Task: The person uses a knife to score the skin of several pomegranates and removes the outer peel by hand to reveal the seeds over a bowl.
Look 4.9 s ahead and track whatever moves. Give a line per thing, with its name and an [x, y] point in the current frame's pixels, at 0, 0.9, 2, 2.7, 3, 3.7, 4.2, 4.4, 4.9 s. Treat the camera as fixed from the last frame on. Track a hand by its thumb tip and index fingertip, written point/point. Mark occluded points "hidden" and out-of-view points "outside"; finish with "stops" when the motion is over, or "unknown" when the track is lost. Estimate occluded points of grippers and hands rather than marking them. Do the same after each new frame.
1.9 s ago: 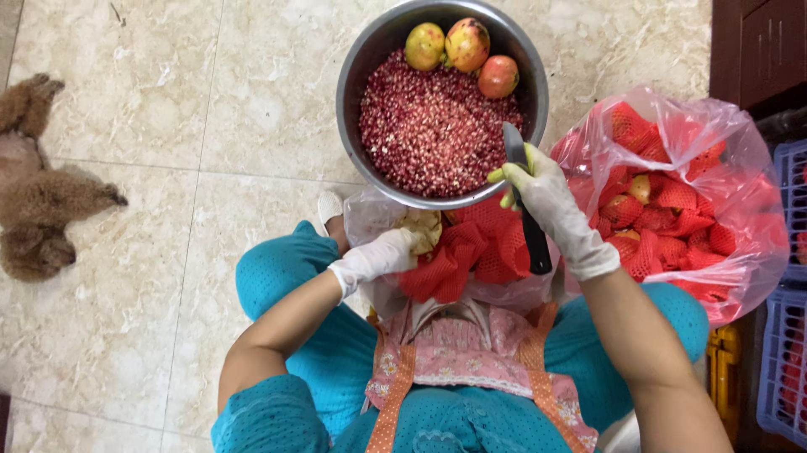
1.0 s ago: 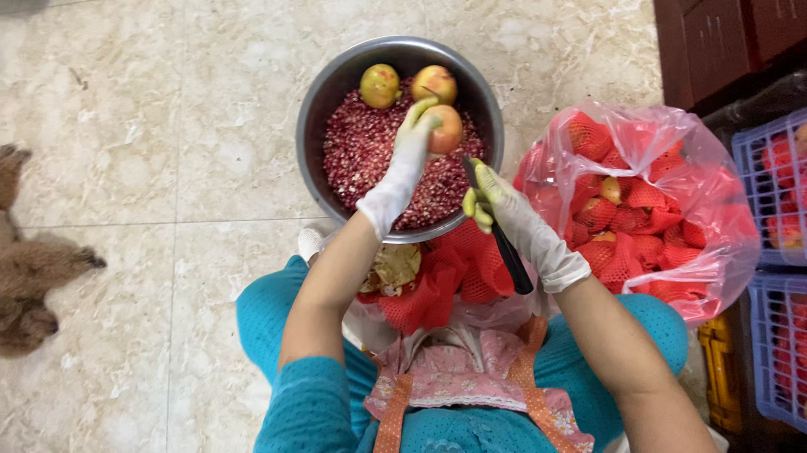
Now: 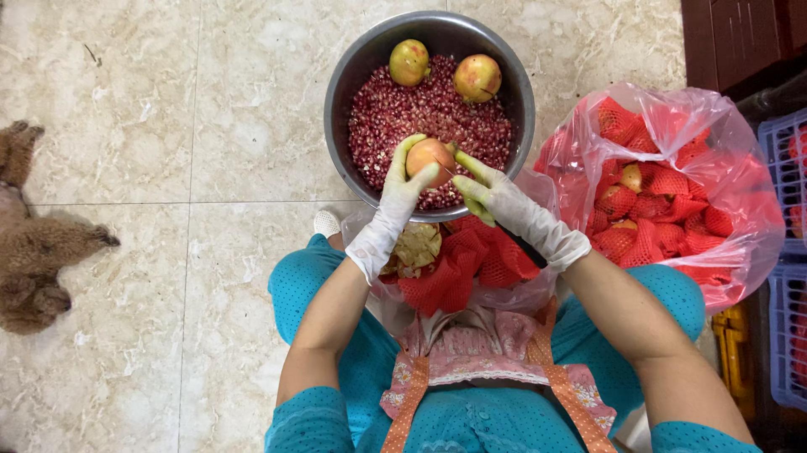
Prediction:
black-handled knife: [498, 220] [503, 221] [483, 226] [488, 209] [481, 224] [497, 204] [473, 211] [483, 221] [480, 214]
red pomegranate: [429, 162] [438, 170] [436, 171] [427, 168] [430, 170] [409, 146] [382, 150] stops
pomegranate top cap: hidden hidden hidden hidden hidden [469, 138] [446, 157] [444, 148] [435, 149]
left hand: [433, 166]/[422, 138] [427, 153]/[434, 145] [419, 149]/[441, 156] [428, 154]/[432, 149] [432, 154]/[427, 147] [429, 160]/[409, 131] [437, 144]/[441, 135] [435, 141]/[440, 132] [424, 123]/[436, 135]
right hand: [459, 183]/[457, 157] [466, 193]/[460, 158] [458, 180]/[452, 155] [454, 184]/[448, 157] [453, 173]/[452, 154] [486, 138]/[485, 170] [442, 180]/[455, 161] [445, 174]/[463, 140] [444, 166]/[432, 155]

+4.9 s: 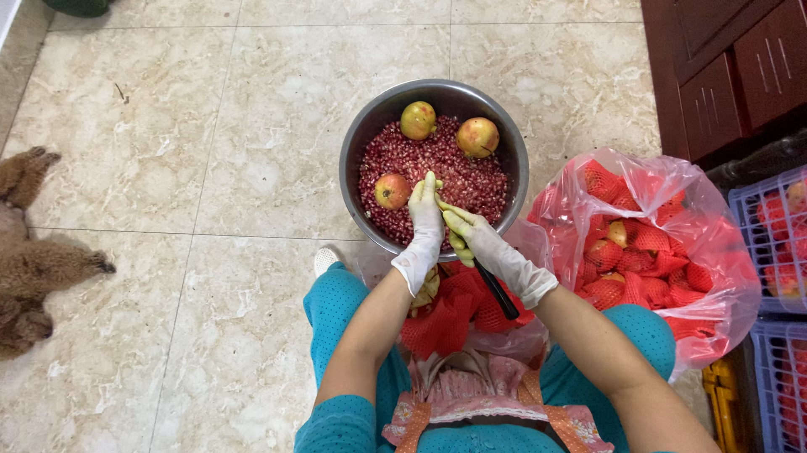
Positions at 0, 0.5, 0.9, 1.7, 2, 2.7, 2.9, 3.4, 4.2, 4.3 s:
black-handled knife: [479, 262] [484, 257] [471, 267] [485, 244] [490, 243] [496, 241] [488, 253] [493, 254] [491, 199] [469, 210]
pomegranate top cap: [439, 199] [458, 193] [441, 206] [460, 188] [464, 190] [436, 199] [434, 201] [460, 200] [433, 190] [424, 195]
left hand: [428, 174]/[439, 185] [453, 187]/[450, 177] [428, 183]/[441, 193] [459, 191]/[460, 184] [453, 186]/[462, 190] [411, 182]/[438, 183] [416, 187]/[438, 186] [445, 190]/[452, 187] [413, 184]/[431, 168] [408, 177]/[431, 166]
right hand: [448, 215]/[436, 204] [468, 203]/[466, 183] [450, 213]/[439, 200] [481, 190]/[465, 182] [483, 192]/[470, 190] [469, 208]/[467, 187] [471, 204]/[468, 188] [466, 202]/[464, 194] [486, 223]/[479, 197] [472, 269]/[458, 222]

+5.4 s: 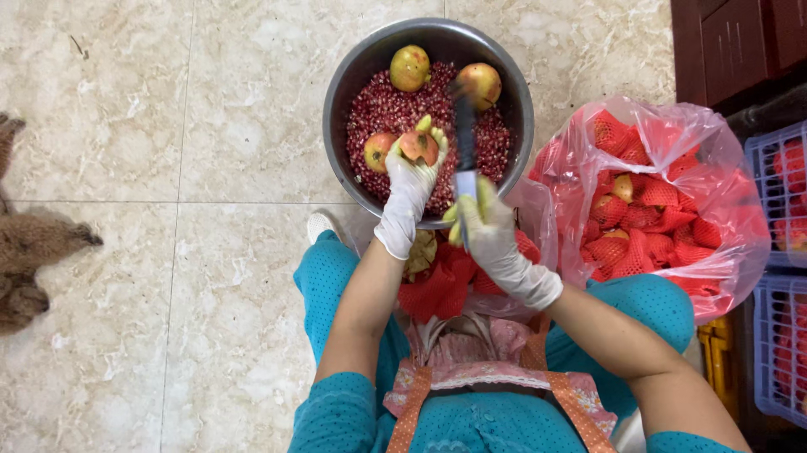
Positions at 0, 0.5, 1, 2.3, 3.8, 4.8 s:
black-handled knife: [465, 166] [448, 147] [474, 131] [492, 126] [474, 135] [496, 165]
pomegranate top cap: [419, 147] [446, 153] [432, 151] [472, 146] [456, 162] [447, 174]
left hand: [405, 135]/[423, 121] [430, 138]/[438, 129] [422, 142]/[433, 128] [446, 151]/[450, 134] [447, 164]/[453, 153] [442, 175]/[436, 158]
right hand: [463, 198]/[457, 185] [454, 168]/[464, 141] [475, 159]/[469, 148] [469, 153]/[472, 138] [451, 165]/[461, 152] [456, 170]/[453, 157]

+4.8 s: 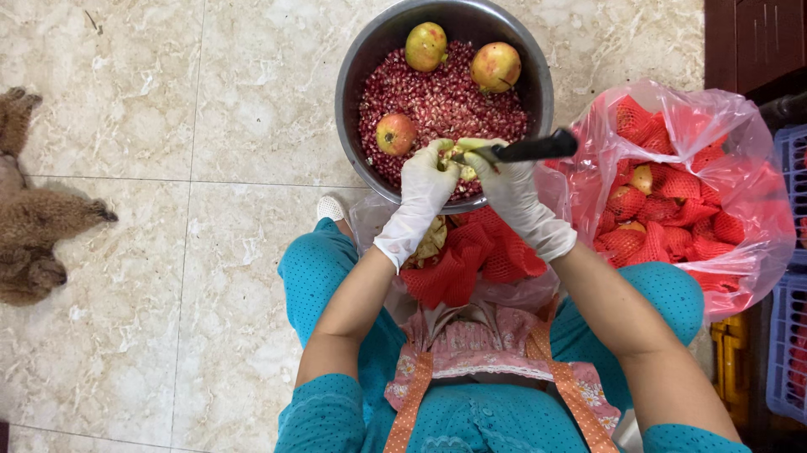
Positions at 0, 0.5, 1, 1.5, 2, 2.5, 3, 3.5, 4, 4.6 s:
black-handled knife: [511, 152] [522, 151] [507, 182] [514, 196] [493, 227] [495, 207] [504, 197] [497, 218] [498, 197] [517, 197]
red pomegranate: [396, 133] [396, 133] [397, 129] [406, 117] [437, 140] [440, 146] [431, 139] [438, 134] [439, 150] [432, 137]
pomegranate top cap: [458, 161] [455, 174] [425, 234] stops
left hand: [454, 162]/[448, 143] [449, 176]/[449, 161] [422, 160]/[403, 141] [427, 126]/[396, 101] [435, 123]/[436, 111] [422, 122]/[445, 127] [408, 115]/[436, 125] [444, 123]/[430, 108] [424, 126]/[443, 135] [416, 117]/[428, 115]
right hand: [468, 156]/[465, 143] [478, 152]/[476, 139] [510, 171]/[497, 126] [500, 177]/[496, 131] [466, 174]/[458, 142] [461, 180]/[460, 135] [475, 169]/[478, 125] [458, 171]/[453, 136] [465, 182]/[462, 137] [483, 166]/[465, 138]

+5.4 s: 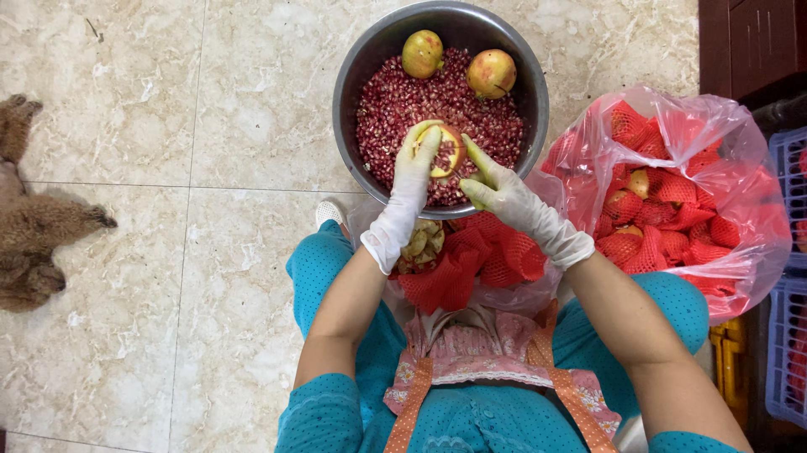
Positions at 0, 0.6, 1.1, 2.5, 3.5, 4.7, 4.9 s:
black-handled knife: [498, 205] [502, 205] [491, 229] [492, 222] [479, 206] [485, 193] [492, 194]
red pomegranate: [438, 148] [429, 138] [432, 141] [438, 144] [458, 141] stops
left hand: [432, 131]/[437, 123] [413, 123]/[423, 117] [432, 133]/[422, 116] [442, 141]/[423, 122] [449, 127]/[445, 124] [435, 124]/[450, 131] [425, 118]/[447, 133]
right hand: [464, 187]/[465, 138] [464, 187]/[459, 141] [457, 182]/[452, 147] [460, 178]/[452, 146] [467, 129]/[460, 130] [472, 118]/[462, 136] [479, 114]/[464, 133]

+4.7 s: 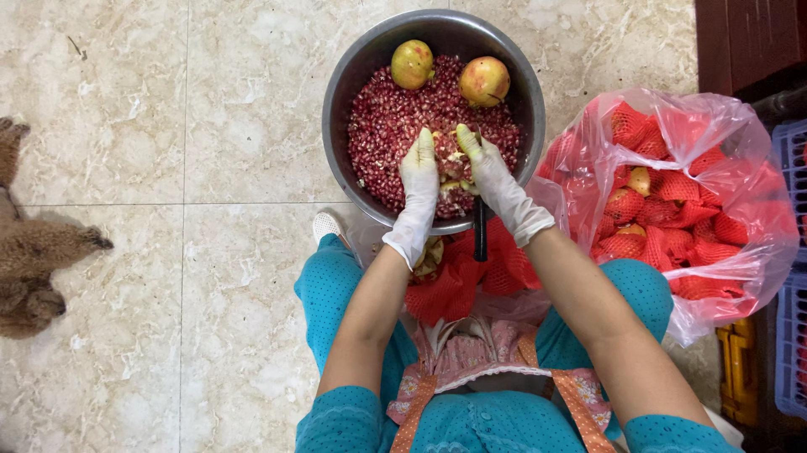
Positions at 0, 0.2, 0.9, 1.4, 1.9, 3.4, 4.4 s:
black-handled knife: [479, 201] [486, 202] [499, 123] [478, 143] [446, 188] [456, 179] [501, 137]
red pomegranate: [449, 156] [447, 153] [430, 147] [432, 141] [443, 146] [440, 147] [438, 138]
left hand: [426, 132]/[441, 138] [415, 126]/[439, 141] [422, 133]/[419, 133] [418, 131]/[427, 130] [422, 139]/[434, 131] [418, 129]/[433, 122] [413, 126]/[431, 123]
right hand: [462, 127]/[453, 143] [470, 123]/[456, 140] [515, 121]/[504, 105] [485, 190]/[495, 152] [462, 209]/[455, 208] [472, 201]/[460, 205] [478, 196]/[465, 203]

